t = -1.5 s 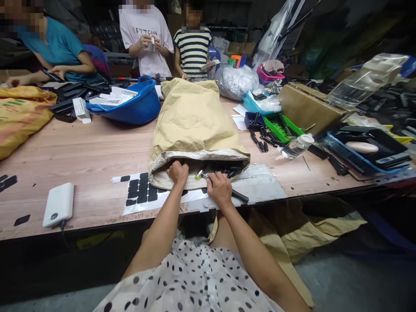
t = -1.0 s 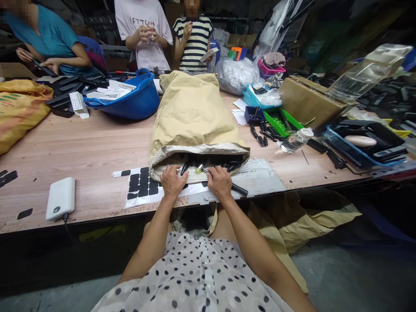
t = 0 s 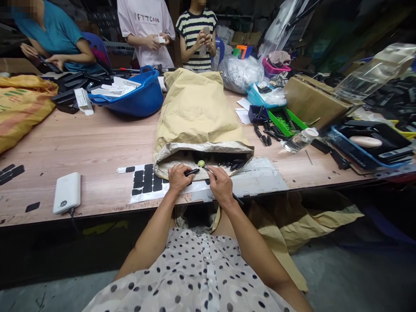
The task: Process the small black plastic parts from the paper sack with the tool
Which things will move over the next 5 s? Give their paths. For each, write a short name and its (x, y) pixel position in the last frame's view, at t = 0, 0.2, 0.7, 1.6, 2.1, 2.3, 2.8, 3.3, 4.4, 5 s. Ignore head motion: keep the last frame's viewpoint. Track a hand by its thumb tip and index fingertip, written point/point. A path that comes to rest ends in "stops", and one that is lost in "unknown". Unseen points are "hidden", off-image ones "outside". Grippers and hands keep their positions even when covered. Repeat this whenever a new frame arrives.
small hammer with yellow tip and black handle: (220, 183) (218, 185) (217, 184) (228, 178) (228, 179) (228, 179) (228, 178) (229, 179) (214, 186) (227, 177)
left hand: (191, 175)/(192, 172) (192, 174)/(193, 172) (192, 175)/(192, 172) (185, 164)/(188, 172) unknown
right hand: (209, 171)/(204, 167) (207, 174)/(201, 170) (206, 173)/(201, 169) (216, 172)/(215, 170) (216, 171)/(214, 170) (216, 171)/(214, 171) (215, 172)/(214, 171) (216, 171)/(214, 170) (202, 175)/(197, 171) (214, 172)/(213, 171)

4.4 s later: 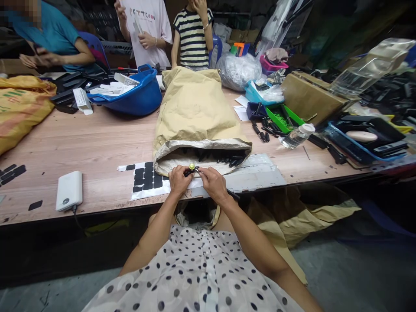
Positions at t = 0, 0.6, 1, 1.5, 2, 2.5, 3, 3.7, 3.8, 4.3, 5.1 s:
small hammer with yellow tip and black handle: (214, 183) (226, 174) (226, 173) (226, 174) (225, 174) (226, 175) (226, 175) (218, 177) (217, 178) (218, 180) (222, 176)
small black plastic part: (189, 172) (190, 171) (198, 179) hidden hidden hidden hidden hidden hidden hidden hidden
small black plastic part: hidden hidden hidden hidden hidden (189, 163) (191, 167) (193, 168) stops
left hand: (191, 173)/(191, 171) (191, 173)/(191, 172) (195, 181)/(197, 182) (199, 217)/(199, 215) (197, 153)/(194, 157) (190, 167)/(189, 166) (189, 171)/(191, 167) (191, 171)/(193, 168) stops
right hand: (202, 172)/(197, 169) (214, 169)/(212, 168) (213, 169)/(212, 169) (212, 169)/(210, 168) (212, 169)/(211, 169) (212, 169)/(211, 169) (213, 168)/(211, 169) (207, 165)/(202, 165) (206, 166)/(201, 165) (207, 169)/(201, 165) (212, 166)/(205, 162)

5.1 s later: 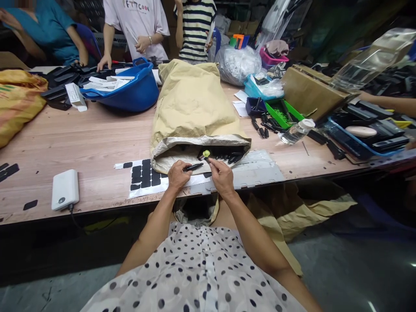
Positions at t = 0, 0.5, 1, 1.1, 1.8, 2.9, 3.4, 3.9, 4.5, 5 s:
small black plastic part: (193, 167) (191, 167) (191, 167) (191, 167) (193, 167) (193, 167) (199, 190) (207, 199) hidden hidden
small black plastic part: hidden hidden hidden hidden hidden hidden hidden hidden (195, 158) (190, 166)
left hand: (189, 172)/(192, 166) (188, 171)/(191, 166) (189, 171)/(192, 166) (189, 171)/(192, 166) (191, 170)/(192, 167) (190, 171)/(192, 168) (197, 192)/(198, 190) (205, 200)/(205, 203) (194, 159)/(193, 157) (190, 169)/(191, 165)
right hand: (210, 163)/(204, 159) (203, 166)/(197, 160) (206, 167)/(200, 162) (205, 168)/(199, 163) (207, 165)/(201, 161) (215, 166)/(211, 164) (214, 167)/(213, 168) (214, 167)/(213, 168) (213, 168)/(213, 168) (215, 165)/(212, 165)

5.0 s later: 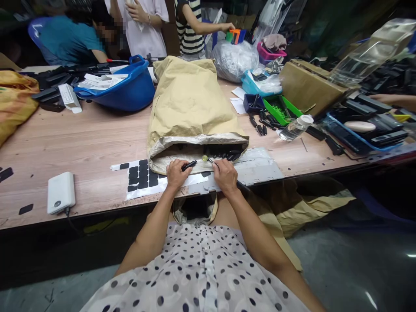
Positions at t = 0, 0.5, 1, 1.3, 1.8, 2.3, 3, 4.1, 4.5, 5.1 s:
small hammer with yellow tip and black handle: (226, 174) (216, 176) (212, 177) (224, 172) (224, 172) (224, 172) (223, 173) (223, 173) (216, 176) (216, 175)
left hand: (188, 168)/(189, 164) (189, 168)/(190, 165) (190, 168)/(190, 166) (187, 164)/(189, 165) (184, 162)/(187, 166) (196, 209)/(199, 208) (179, 149)/(177, 149) (187, 168)/(188, 165) stops
right hand: (213, 163)/(210, 163) (203, 165)/(197, 160) (199, 167)/(194, 162) (210, 162)/(207, 160) (210, 165)/(208, 163) (210, 164)/(208, 163) (208, 165)/(207, 164) (211, 163)/(207, 160) (202, 165)/(198, 160) (204, 164)/(199, 159)

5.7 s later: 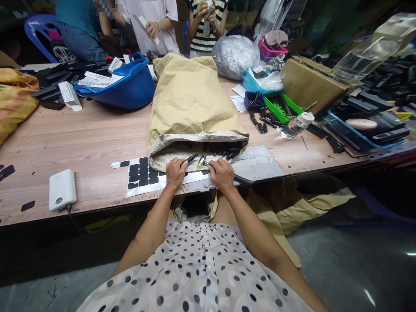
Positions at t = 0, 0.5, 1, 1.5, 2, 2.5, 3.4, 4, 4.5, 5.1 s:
small black plastic part: (190, 159) (204, 202) hidden hidden hidden hidden hidden hidden hidden hidden
small black plastic part: hidden hidden hidden hidden (190, 162) (190, 162) (189, 160) (189, 160) (202, 195) hidden
left hand: (185, 161)/(188, 163) (196, 203)/(200, 200) (201, 167)/(202, 169) (195, 153)/(194, 153) (189, 165)/(189, 162) (190, 165)/(191, 162) (186, 161)/(190, 163) (185, 160)/(189, 164) (197, 195)/(200, 193) (201, 179)/(199, 184)
right hand: (211, 165)/(207, 164) (210, 165)/(208, 165) (209, 165)/(208, 165) (208, 166)/(208, 166) (210, 166)/(207, 165) (208, 160)/(201, 154) (210, 161)/(206, 157) stops

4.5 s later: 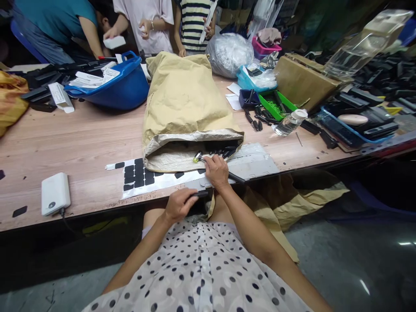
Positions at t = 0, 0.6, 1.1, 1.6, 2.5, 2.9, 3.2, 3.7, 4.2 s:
small hammer with yellow tip and black handle: (219, 169) (218, 169) (218, 170) (218, 169) (210, 171) (211, 171) (218, 170) stops
left hand: (194, 194)/(197, 193) (198, 178)/(196, 183) (183, 151)/(180, 151) (182, 166)/(182, 164) (183, 166)/(184, 165) (184, 166)/(184, 165) (178, 160)/(181, 166) stops
right hand: (205, 162)/(202, 158) (205, 162)/(202, 158) (204, 163)/(201, 159) (204, 162)/(201, 159) (197, 162)/(192, 158) (200, 161)/(195, 158) (206, 162)/(202, 159) stops

